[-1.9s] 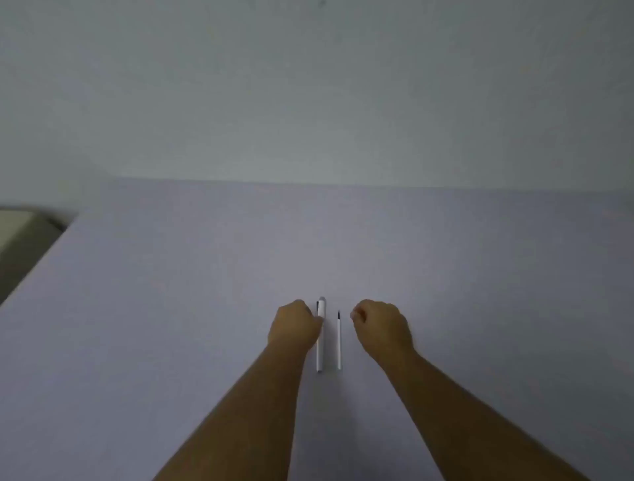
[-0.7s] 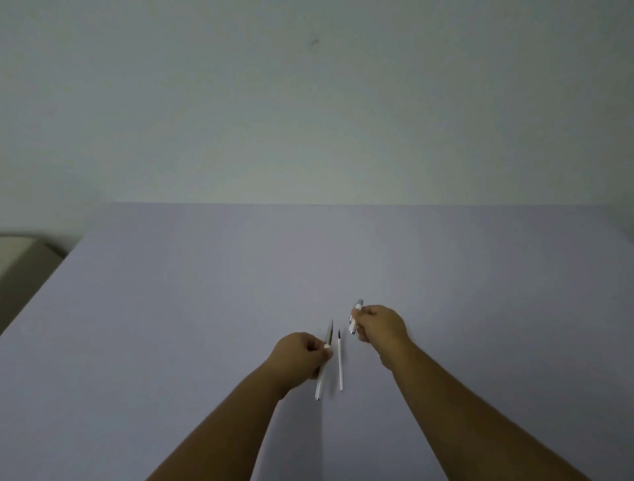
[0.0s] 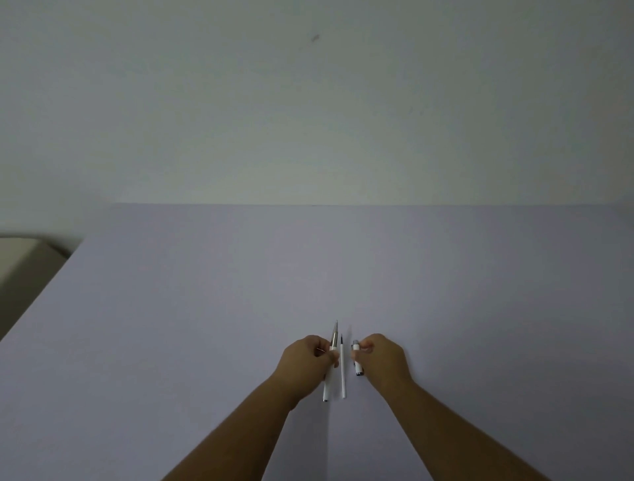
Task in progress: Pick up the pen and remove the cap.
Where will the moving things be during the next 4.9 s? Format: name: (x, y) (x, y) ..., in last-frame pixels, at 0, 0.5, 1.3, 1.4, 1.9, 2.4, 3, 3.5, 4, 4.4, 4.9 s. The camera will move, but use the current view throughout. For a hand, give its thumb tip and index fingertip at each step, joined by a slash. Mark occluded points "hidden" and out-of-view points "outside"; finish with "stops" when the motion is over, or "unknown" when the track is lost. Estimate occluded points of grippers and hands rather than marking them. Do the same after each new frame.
white pen barrel: (329, 377) (335, 334) (334, 332) (334, 329) (335, 324) (337, 320) (336, 319) (336, 317) (319, 320) (308, 316) (318, 313)
silver pen tip section: (335, 334) (346, 318) (351, 327) (344, 327) (355, 320) (350, 318) (353, 316) (348, 313) (354, 309) (383, 297) (371, 307)
clear ink refill with dark end: hidden hidden hidden hidden hidden hidden hidden hidden (343, 317) (337, 309) (349, 295)
left hand: (334, 347)/(335, 356) (335, 329)/(341, 341) (334, 322)/(333, 331) (333, 321)/(333, 330) (336, 316)/(333, 322) (337, 312)/(333, 318) (334, 312)/(333, 319) (334, 310)/(332, 318) (335, 310)/(328, 315) (320, 307)/(321, 315) (332, 303)/(330, 315)
right hand: (355, 348)/(361, 351) (334, 314)/(338, 326) (342, 333)/(345, 325) (337, 325)/(343, 328) (345, 327)/(346, 319) (348, 318)/(351, 313) (347, 319)/(349, 312) (351, 308)/(352, 311) (357, 307)/(355, 297) (381, 293)/(376, 286) (361, 282)/(356, 286)

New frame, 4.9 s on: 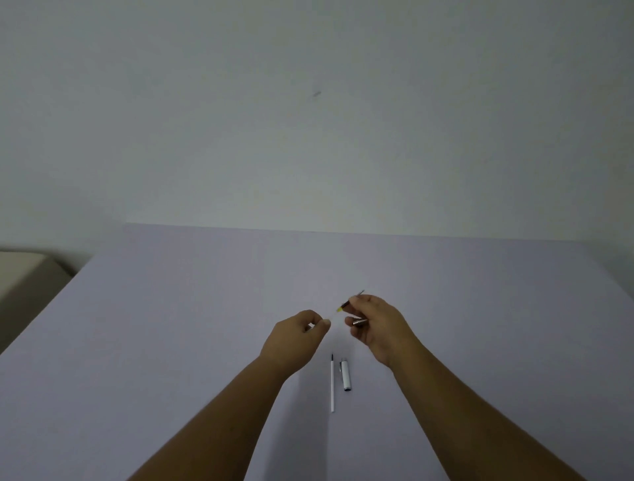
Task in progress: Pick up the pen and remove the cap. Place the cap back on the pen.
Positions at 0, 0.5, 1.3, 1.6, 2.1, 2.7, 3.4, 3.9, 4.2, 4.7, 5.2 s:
white pen barrel: (312, 326) (320, 344) (313, 350) (305, 354) (289, 361) (295, 363) (314, 348) (320, 348) (325, 349) (341, 356) (342, 350)
silver pen tip section: (360, 322) hidden hidden hidden hidden hidden (362, 363) (365, 334) (357, 341) (358, 355) (359, 349)
white ink refill: (332, 383) (332, 383) (332, 383) (332, 383) (329, 381) (326, 345) (333, 346) (341, 347) (342, 347) hidden hidden
clear ink refill with dark end: (340, 309) (360, 374) stops
left hand: (325, 318)/(323, 329) (322, 341)/(327, 341) (316, 346)/(320, 345) (308, 349)/(312, 347) (293, 356)/(296, 353) (300, 360)/(304, 357) (327, 342)/(327, 346) (335, 342)/(333, 348) (340, 343)/(338, 345) (352, 357)/(349, 352) (353, 351)/(347, 346)
right hand: (351, 299)/(347, 303) (356, 363)/(362, 370) (354, 353)/(365, 362) (336, 346)/(341, 351) (330, 347)/(331, 351) (354, 333)/(348, 339) (346, 343)/(344, 346) (360, 329)/(364, 320) (354, 334)/(362, 331) (353, 339)/(357, 348) (356, 335)/(360, 354)

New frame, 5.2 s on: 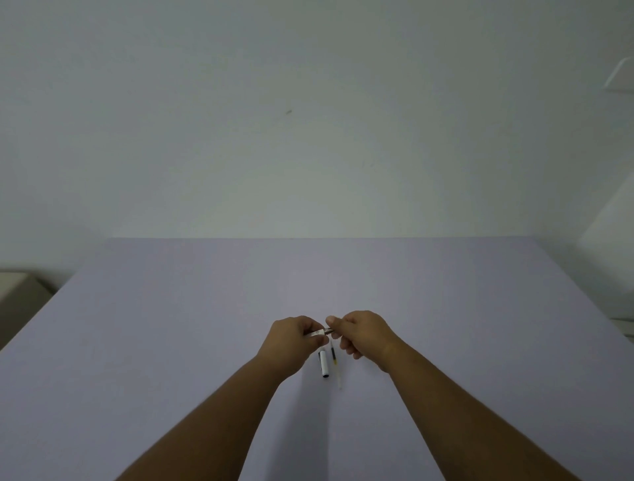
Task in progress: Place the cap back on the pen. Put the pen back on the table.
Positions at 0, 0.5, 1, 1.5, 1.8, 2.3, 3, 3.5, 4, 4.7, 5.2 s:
white pen barrel: (316, 333) (317, 336) (320, 334) (324, 331) (329, 333) (326, 332) (327, 333) (331, 330) (329, 328) (308, 330) (287, 344)
silver pen tip section: (331, 330) (330, 334) (334, 331) (338, 330) (343, 332) (345, 332) (348, 332) (346, 331) (343, 328) (326, 326) (298, 331)
left hand: (325, 332)/(321, 329) (327, 337)/(321, 336) (329, 334)/(323, 335) (334, 332)/(327, 330) (338, 335)/(332, 333) (337, 335)/(330, 334) (336, 337)/(332, 337) (336, 335)/(334, 336) (337, 332)/(332, 332) (316, 332)/(311, 332) (290, 341)/(294, 343)
right hand: (328, 318)/(332, 334) (326, 327)/(328, 332) (329, 315)/(334, 338) (335, 328)/(338, 334) (338, 322)/(340, 334) (335, 327)/(338, 334) (338, 332)/(341, 335) (340, 319)/(346, 345) (339, 316)/(341, 328) (330, 310)/(331, 324) (325, 349)/(327, 349)

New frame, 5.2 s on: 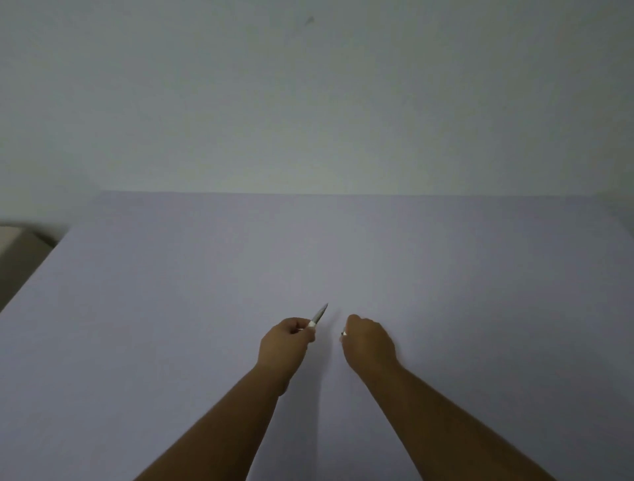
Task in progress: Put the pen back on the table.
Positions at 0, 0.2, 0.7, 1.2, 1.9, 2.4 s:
white pen barrel: (308, 328) (306, 329) (318, 343) (326, 346) (341, 358) (344, 361)
white pen cap: (344, 334) (341, 328) (348, 292) (347, 303) (337, 315) (344, 320)
silver pen tip section: (320, 313) (316, 312) (336, 312) hidden hidden hidden
left hand: (311, 325)/(316, 327) (311, 327)/(313, 328) (332, 327)/(331, 325) (342, 326)/(340, 325) (346, 338)/(342, 340) (345, 340)/(342, 340)
right hand: (350, 329)/(352, 328) (345, 323)/(348, 321) (350, 281)/(346, 284) (345, 292)/(343, 299) (366, 338)/(363, 339) (363, 344)/(360, 346)

